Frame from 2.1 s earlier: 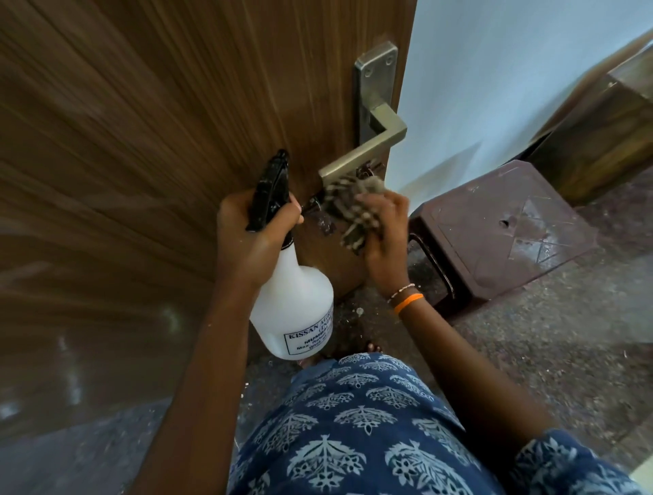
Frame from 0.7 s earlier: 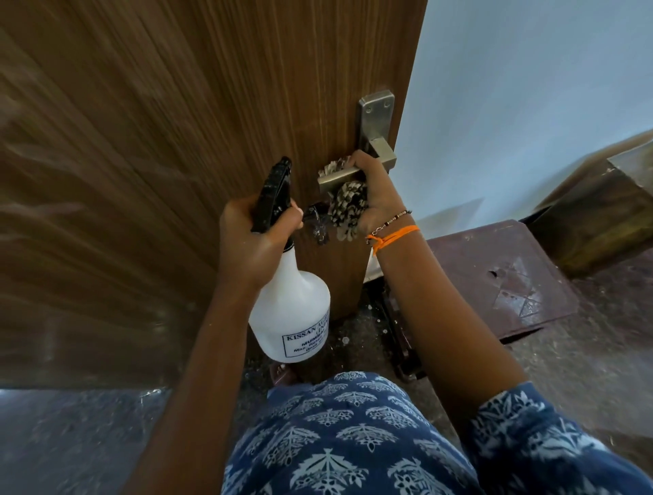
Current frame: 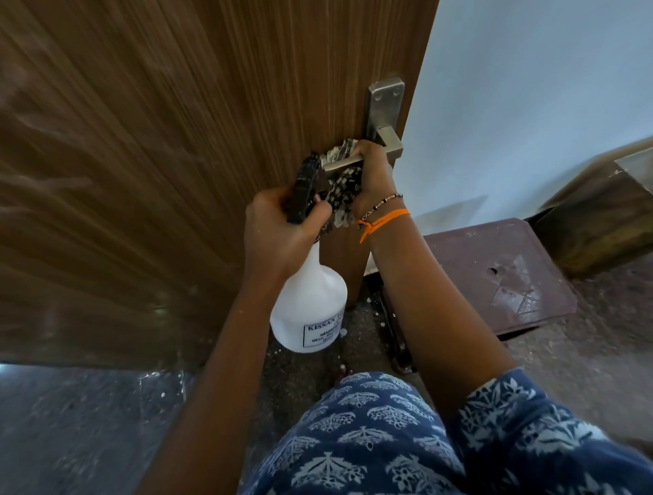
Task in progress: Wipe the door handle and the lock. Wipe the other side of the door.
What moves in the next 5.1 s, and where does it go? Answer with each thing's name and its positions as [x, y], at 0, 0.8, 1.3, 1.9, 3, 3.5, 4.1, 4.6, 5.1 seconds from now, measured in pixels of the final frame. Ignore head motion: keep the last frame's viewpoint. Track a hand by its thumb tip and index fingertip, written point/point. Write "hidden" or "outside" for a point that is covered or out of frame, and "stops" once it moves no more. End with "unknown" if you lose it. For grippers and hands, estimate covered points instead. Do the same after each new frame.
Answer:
white spray bottle with black trigger: [307, 281] [349, 458] outside outside hidden hidden hidden hidden hidden
checked cleaning cloth: [342, 184] [400, 331] [499, 358] outside hidden hidden hidden hidden hidden
brown wooden door with metal handle: [199, 163] [231, 300] [259, 369] outside hidden hidden hidden hidden hidden
left hand: [323, 195]/[315, 211] [378, 372]/[365, 362] outside outside unknown
right hand: [344, 146]/[346, 157] [393, 291]/[372, 283] [473, 362]/[468, 343] outside unknown

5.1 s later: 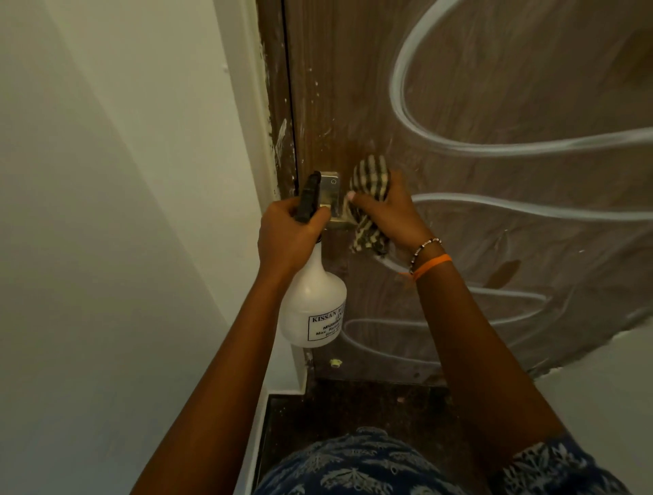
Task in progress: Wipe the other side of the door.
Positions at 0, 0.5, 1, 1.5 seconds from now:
white spray bottle with black trigger: [313, 286] [319, 209] [337, 70] outside
checked cleaning cloth: [368, 199] [384, 143] outside outside
left hand: [331, 205]/[326, 219] [353, 101]/[341, 125] outside unknown
right hand: [348, 196]/[360, 178] [389, 105]/[377, 108] outside unknown

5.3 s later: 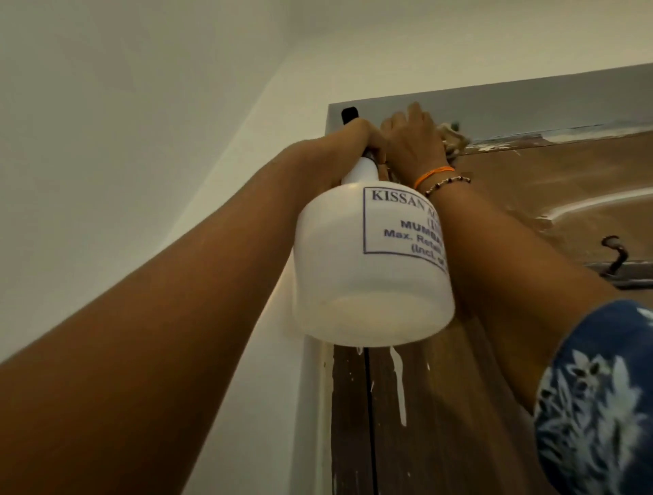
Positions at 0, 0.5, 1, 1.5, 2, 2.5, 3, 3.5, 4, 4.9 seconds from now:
white spray bottle with black trigger: hidden hidden [381, 304] [393, 310] [417, 305] [395, 298] [455, 329] [454, 321] [539, 251] [455, 272]
checked cleaning cloth: hidden [433, 153] [478, 214] [431, 224] [431, 196] [417, 162] [542, 209] [501, 231] [629, 202] [524, 162]

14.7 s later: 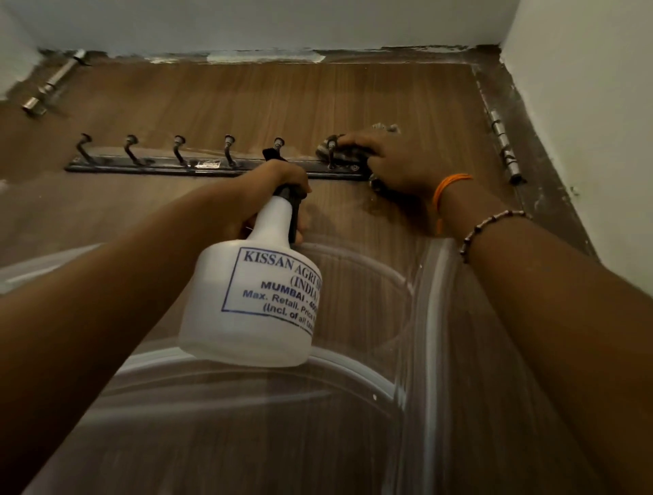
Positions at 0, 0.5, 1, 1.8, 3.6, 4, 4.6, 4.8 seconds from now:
white spray bottle with black trigger: hidden hidden [204, 273] [154, 272] [14, 262] outside outside outside
checked cleaning cloth: [347, 156] [368, 155] [344, 149] [303, 142] [140, 145] [151, 143] [121, 131] [65, 133]
right hand: [371, 159]/[338, 142] [394, 151]/[358, 137] [369, 132]/[329, 143] [322, 130]/[287, 137] [139, 123]/[120, 139] [155, 115]/[136, 135] [124, 110]/[113, 124] [46, 119]/[56, 123]

